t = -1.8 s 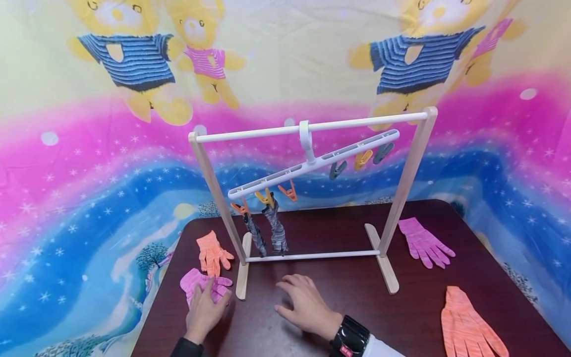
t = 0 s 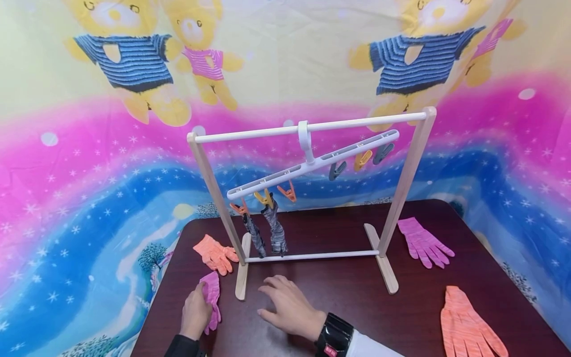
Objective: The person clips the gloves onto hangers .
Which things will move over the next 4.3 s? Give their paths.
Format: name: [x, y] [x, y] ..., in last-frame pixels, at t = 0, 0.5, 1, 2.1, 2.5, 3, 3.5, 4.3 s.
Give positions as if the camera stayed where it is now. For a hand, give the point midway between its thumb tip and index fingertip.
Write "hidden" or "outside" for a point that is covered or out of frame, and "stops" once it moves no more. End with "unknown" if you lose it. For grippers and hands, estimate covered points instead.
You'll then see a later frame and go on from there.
pink knit glove: [212, 297] [213, 299] [218, 293] [223, 289] [226, 285] [233, 281] [245, 276] [267, 268]
left hand: [208, 296] [209, 300] [214, 292] [219, 287] [222, 286] [229, 282] [241, 277] [263, 268]
right hand: [261, 301] [260, 302] [262, 299] [267, 292] [270, 289] [275, 286] [281, 281] [293, 273]

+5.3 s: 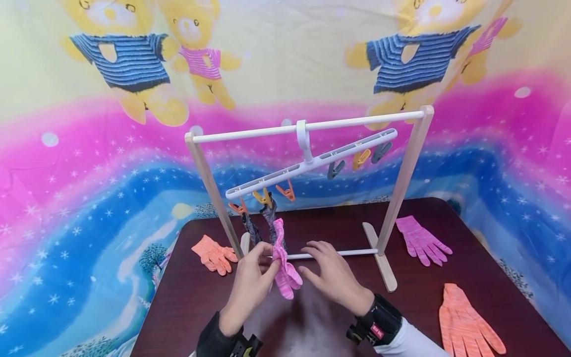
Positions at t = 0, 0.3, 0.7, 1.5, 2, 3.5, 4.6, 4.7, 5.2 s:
pink knit glove: [284, 262] [288, 260] [290, 258] [296, 247] [297, 245] [295, 236] stops
left hand: [282, 258] [285, 256] [288, 254] [294, 243] [295, 240] [295, 239] [294, 231] stops
right hand: [303, 261] [306, 257] [310, 243] [302, 206] [287, 191] stops

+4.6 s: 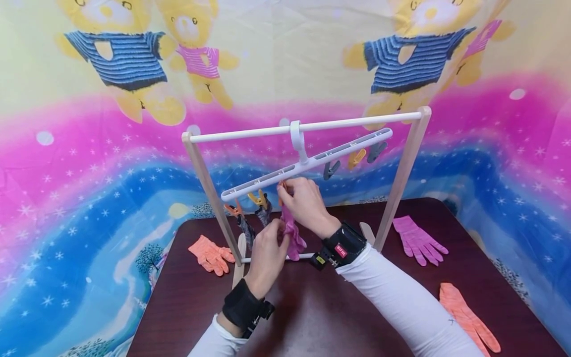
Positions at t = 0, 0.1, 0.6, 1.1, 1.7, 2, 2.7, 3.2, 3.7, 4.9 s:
left hand: [292, 231] [292, 229] [292, 227] [292, 227] [291, 227] [291, 227] [292, 228] [290, 233] [285, 237] [279, 250]
right hand: [282, 195] [282, 195] [282, 194] [279, 197] [279, 198] [278, 197] [279, 193] [290, 192] [300, 200] [313, 230]

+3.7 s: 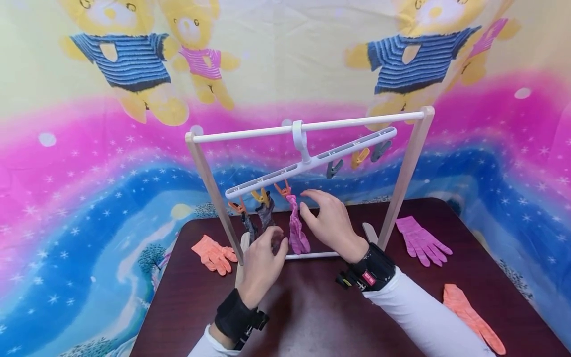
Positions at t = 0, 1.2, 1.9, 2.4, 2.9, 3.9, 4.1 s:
left hand: [289, 237] [283, 250] [282, 258] [278, 263] [278, 268] [291, 280] [296, 283]
right hand: [303, 200] [316, 230] [318, 244] [318, 253] [318, 263] [330, 269] [335, 271]

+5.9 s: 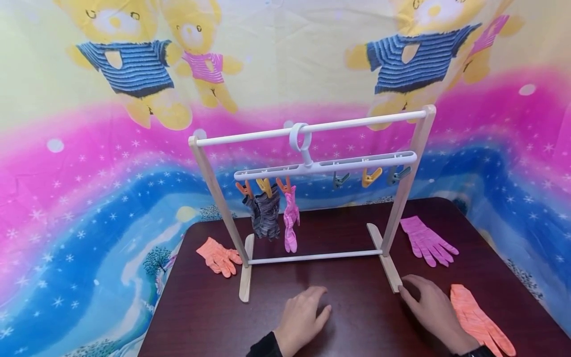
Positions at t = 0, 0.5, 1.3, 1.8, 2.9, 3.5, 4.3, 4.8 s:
orange knit glove: [477, 321] [477, 321] [462, 324] [460, 324] [455, 319] [448, 309] [439, 292] [429, 285]
left hand: [332, 300] [339, 302] [354, 306] [358, 307] [356, 304] [357, 296] [356, 285] [355, 276]
right hand: [404, 285] [425, 287] [458, 299] [458, 313] [460, 305] [454, 287] [447, 273] [437, 267]

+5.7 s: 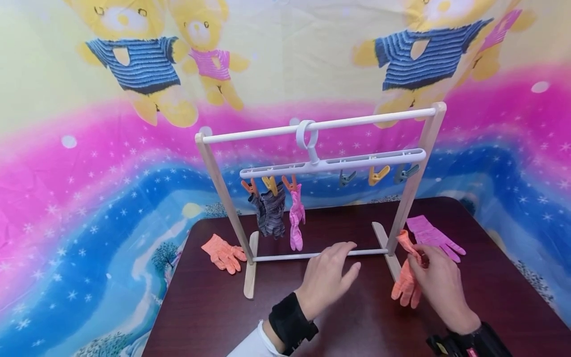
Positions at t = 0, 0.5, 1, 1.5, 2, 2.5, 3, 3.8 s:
orange knit glove: [408, 271] [394, 263] [386, 257] [376, 249] [370, 244] [366, 238] [362, 235] [359, 231]
left hand: [361, 255] [360, 246] [357, 234] [349, 219] [346, 211] [341, 200] [342, 189] [347, 175]
right hand: [416, 254] [400, 248] [392, 242] [382, 234] [375, 229] [371, 221] [368, 219] [363, 213]

